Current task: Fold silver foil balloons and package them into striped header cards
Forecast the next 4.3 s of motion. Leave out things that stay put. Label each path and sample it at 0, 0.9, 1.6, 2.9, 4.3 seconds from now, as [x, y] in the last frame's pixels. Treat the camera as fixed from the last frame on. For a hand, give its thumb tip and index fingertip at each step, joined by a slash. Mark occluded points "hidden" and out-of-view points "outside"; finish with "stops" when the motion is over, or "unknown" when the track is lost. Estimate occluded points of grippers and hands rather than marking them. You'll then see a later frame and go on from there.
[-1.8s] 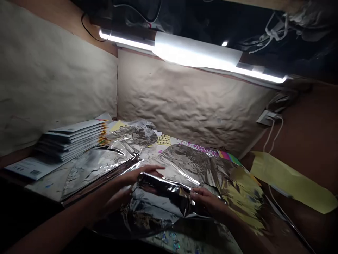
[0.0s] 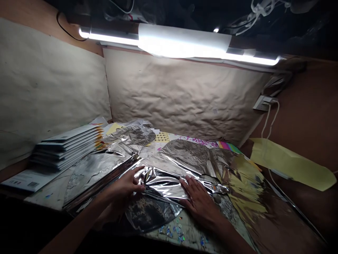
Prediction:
silver foil balloon: [168, 186] [174, 198] [164, 221] [172, 227] [180, 196]
left hand: [144, 187]/[142, 167] [163, 184]/[166, 176] [164, 203]/[172, 190] outside/[168, 217] [181, 210]/[178, 180]
right hand: [180, 200]/[180, 181] [180, 228]/[181, 201] [185, 246]/[171, 232] [192, 250]/[177, 222] [184, 199]/[191, 181]

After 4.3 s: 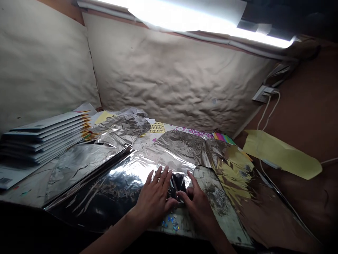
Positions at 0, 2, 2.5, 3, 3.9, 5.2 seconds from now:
rainbow-striped header card sleeve: hidden [223, 135] [227, 111] [173, 146] [184, 136] [171, 173]
right hand: [180, 189]/[187, 171] [233, 131]/[235, 132] [237, 106]/[235, 106] [214, 147]/[208, 145] [189, 147]/[187, 145] unknown

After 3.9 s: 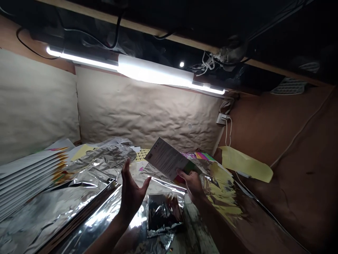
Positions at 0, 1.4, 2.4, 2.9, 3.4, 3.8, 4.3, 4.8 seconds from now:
silver foil balloon: [165, 213] hidden [185, 204] hidden hidden hidden hidden hidden
rainbow-striped header card sleeve: [170, 162] [162, 204] [155, 208] [152, 196] [164, 218] [160, 233] [161, 253] outside
left hand: [150, 177]/[137, 162] [153, 230]/[164, 185] [159, 247]/[168, 190] [164, 217]/[165, 178] [160, 188]/[148, 167] [157, 195]/[157, 194] [155, 204]/[159, 198] [156, 210]/[162, 206]

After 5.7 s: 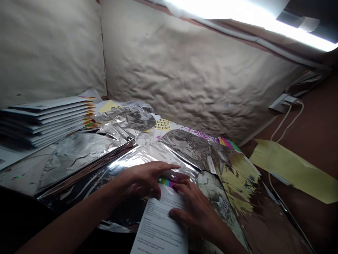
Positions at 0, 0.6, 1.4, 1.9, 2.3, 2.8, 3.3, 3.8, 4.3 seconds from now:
rainbow-striped header card sleeve: [163, 222] [162, 225] [170, 228] [162, 202] [164, 202] [162, 206] [161, 210] [158, 213] [152, 204]
left hand: [159, 200]/[179, 168] [161, 188]/[178, 163] [164, 184]/[179, 160] [175, 193]/[183, 156] [176, 199]/[184, 176] [172, 203]/[176, 183] [170, 204]/[177, 184] [170, 205]/[176, 181] [175, 170]/[172, 159]
right hand: [173, 215]/[172, 190] [172, 214]/[171, 187] [179, 197]/[181, 195] [190, 180]/[187, 174] [186, 181]/[179, 166] [188, 181]/[191, 165] [185, 186]/[182, 177] [180, 201]/[178, 183] [175, 196]/[174, 176]

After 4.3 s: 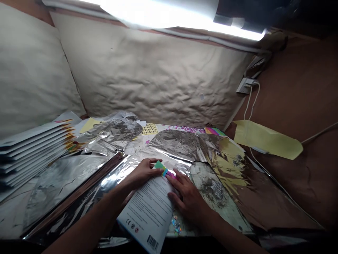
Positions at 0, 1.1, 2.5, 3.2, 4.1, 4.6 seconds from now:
rainbow-striped header card sleeve: [149, 208] [156, 204] [155, 206] [159, 200] [164, 203] [168, 201]
left hand: [165, 169]/[163, 160] [169, 169]/[166, 174] [169, 171]/[167, 174] [166, 165]/[169, 162] [169, 169]/[169, 170] [167, 169]/[168, 169]
right hand: [171, 193]/[167, 175] [171, 171]/[164, 170] [172, 174]/[164, 165] [172, 165]/[168, 162] stops

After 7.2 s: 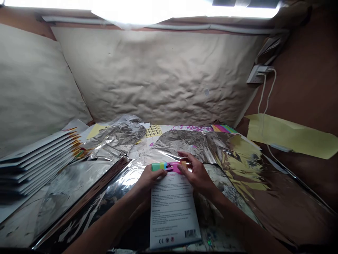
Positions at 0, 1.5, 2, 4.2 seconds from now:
rainbow-striped header card sleeve: [173, 206] [26, 146] [30, 156] hidden
stack of packaged striped cards: [37, 154] [37, 154] [37, 154] [181, 158]
left hand: [169, 171]/[168, 171] [30, 131]/[26, 127] [55, 149]/[48, 139] unknown
right hand: [178, 165]/[176, 154] [181, 159]/[181, 149] [173, 168]/[176, 153] [182, 165]/[183, 149]

